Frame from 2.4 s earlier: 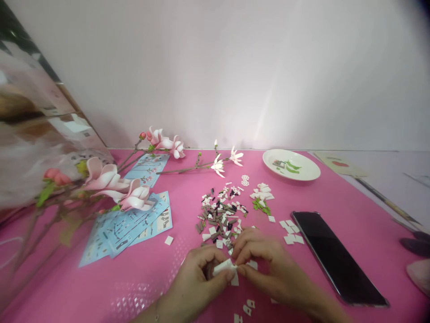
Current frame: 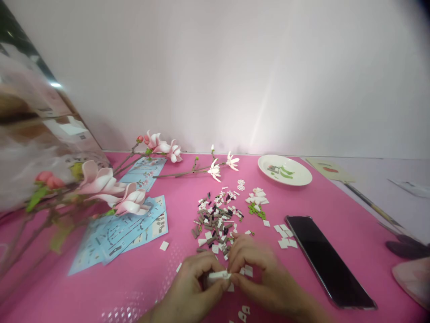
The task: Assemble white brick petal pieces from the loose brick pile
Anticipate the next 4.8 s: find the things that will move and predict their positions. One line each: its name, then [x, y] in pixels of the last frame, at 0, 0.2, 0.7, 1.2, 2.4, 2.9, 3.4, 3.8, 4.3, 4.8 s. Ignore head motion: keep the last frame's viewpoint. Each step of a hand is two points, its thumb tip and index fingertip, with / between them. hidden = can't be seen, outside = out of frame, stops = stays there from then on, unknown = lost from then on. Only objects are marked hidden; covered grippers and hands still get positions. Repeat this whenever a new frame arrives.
white brick petal piece: [218, 275] [214, 269] [211, 260] [213, 261] [217, 267] [216, 269] [215, 271] [214, 271] [210, 262] [204, 245]
left hand: [230, 278]/[223, 290] [226, 267]/[219, 280] [223, 259]/[217, 270] [223, 259]/[219, 268] [228, 268]/[228, 276] [227, 269]/[227, 282] [228, 271]/[227, 286] [227, 271]/[227, 285] [220, 259]/[220, 271] [206, 242]/[208, 254]
right hand: [231, 273]/[233, 280] [237, 246]/[238, 255] [238, 236]/[235, 228] [240, 234]/[239, 238] [229, 262]/[229, 266] [229, 266]/[231, 269] [227, 267]/[230, 273] [226, 268]/[229, 274] [231, 256]/[231, 261] [264, 229]/[255, 248]

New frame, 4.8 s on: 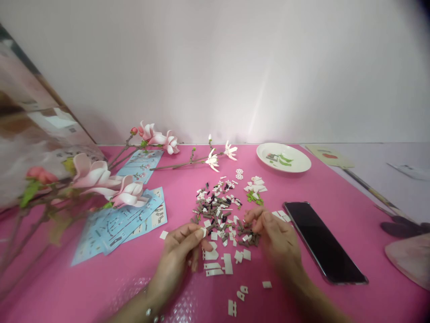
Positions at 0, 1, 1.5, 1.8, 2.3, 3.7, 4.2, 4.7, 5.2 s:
white brick petal piece: [203, 232] [222, 248] [224, 259] [226, 261] [222, 251] outside outside [283, 282] [266, 273]
left hand: [204, 230]/[207, 241] [219, 243]/[216, 258] [225, 256]/[217, 273] [225, 258]/[216, 275] [216, 244]/[210, 263] [232, 318]/outside outside [217, 255]/[224, 285] [204, 236]/[212, 255]
right hand: [262, 214]/[253, 234] [228, 249]/[225, 242] [228, 248]/[246, 263] [230, 245]/[245, 265] [246, 221]/[244, 244] unknown

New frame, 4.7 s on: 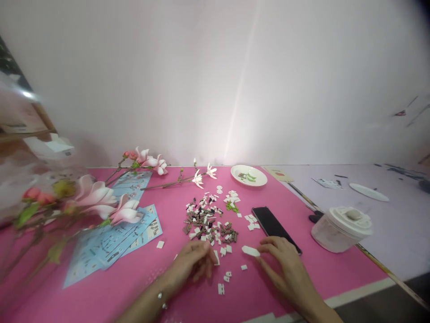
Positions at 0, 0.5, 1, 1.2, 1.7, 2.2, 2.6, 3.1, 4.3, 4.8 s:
white brick petal piece: [251, 251] [242, 254] stops
white brick petal piece: hidden hidden hidden hidden hidden hidden hidden [213, 220] [213, 243] [212, 242]
left hand: [210, 238]/[215, 262] [200, 229]/[205, 245] [194, 226]/[200, 242] [195, 226]/[201, 241] [197, 226]/[202, 242] [197, 227]/[202, 241] [197, 227]/[201, 241] [198, 226]/[206, 238] [212, 235]/[212, 262] [212, 235]/[213, 260]
right hand: [259, 257]/[258, 253] [252, 254]/[249, 249] [254, 227]/[250, 227] [252, 226]/[250, 228] [245, 219]/[245, 225] [241, 192]/[241, 194] [234, 196]/[236, 197] [216, 222]/[216, 221] [213, 244]/[205, 219] [215, 241]/[208, 218]

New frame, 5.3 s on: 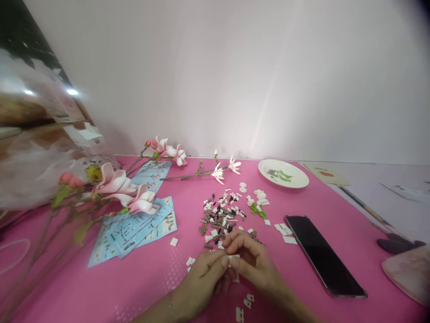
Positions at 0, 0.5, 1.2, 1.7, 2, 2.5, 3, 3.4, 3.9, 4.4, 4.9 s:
white brick petal piece: [233, 260] [228, 261] [228, 268] [229, 268] [225, 260] [203, 227] [197, 222] [195, 222] [197, 224] [200, 225] [210, 233]
left hand: [231, 253]/[231, 284] [236, 264]/[234, 279] [234, 269]/[223, 287] [232, 268]/[221, 286] [228, 260]/[224, 271] [203, 225]/[204, 232] [199, 222]/[199, 223] [197, 221]/[196, 224] [200, 222]/[201, 228] [202, 224]/[205, 231] [215, 233]/[214, 238]
right hand: [232, 257]/[230, 251] [232, 259]/[237, 262] [237, 266]/[240, 278] [236, 270]/[238, 280] [232, 271]/[236, 282] [230, 279]/[231, 286] [229, 296]/[229, 308] [224, 297]/[230, 308] [238, 228]/[237, 235] [247, 240]/[244, 245] [241, 239]/[239, 244]

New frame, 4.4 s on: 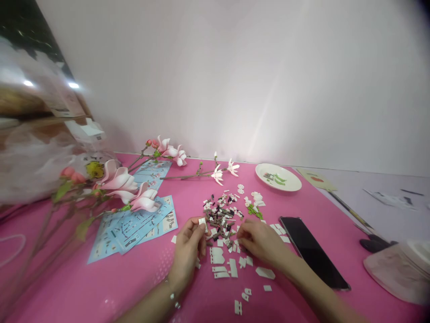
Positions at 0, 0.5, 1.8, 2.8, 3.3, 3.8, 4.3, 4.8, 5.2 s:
white brick petal piece: [202, 223] [211, 231] [228, 253] [226, 255] [213, 239] [208, 233] stops
left hand: [204, 222]/[206, 229] [216, 231]/[215, 235] [232, 253]/[233, 262] [233, 256]/[230, 265] [220, 236]/[218, 247] [216, 230]/[215, 241] [211, 228]/[210, 241] [213, 229]/[212, 241] [214, 230]/[212, 243]
right hand: [245, 238]/[242, 243] [240, 237]/[238, 242] [238, 251]/[238, 252] [237, 254]/[236, 257] [244, 235]/[244, 240] [234, 247]/[231, 253] [244, 235]/[240, 239] [241, 240]/[234, 237] [241, 240]/[238, 240]

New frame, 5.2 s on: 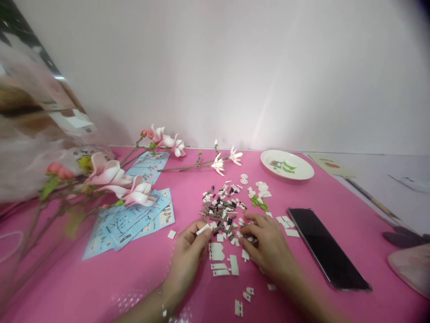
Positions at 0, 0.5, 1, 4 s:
white brick petal piece: [204, 230] [212, 236] [213, 237] [188, 217]
left hand: [211, 227]/[210, 240] [221, 234]/[218, 246] [223, 235]/[220, 247] [196, 213]/[194, 226]
right hand: [243, 235]/[241, 234] [245, 227]/[245, 237] [245, 229]/[245, 239] [243, 217]/[241, 225]

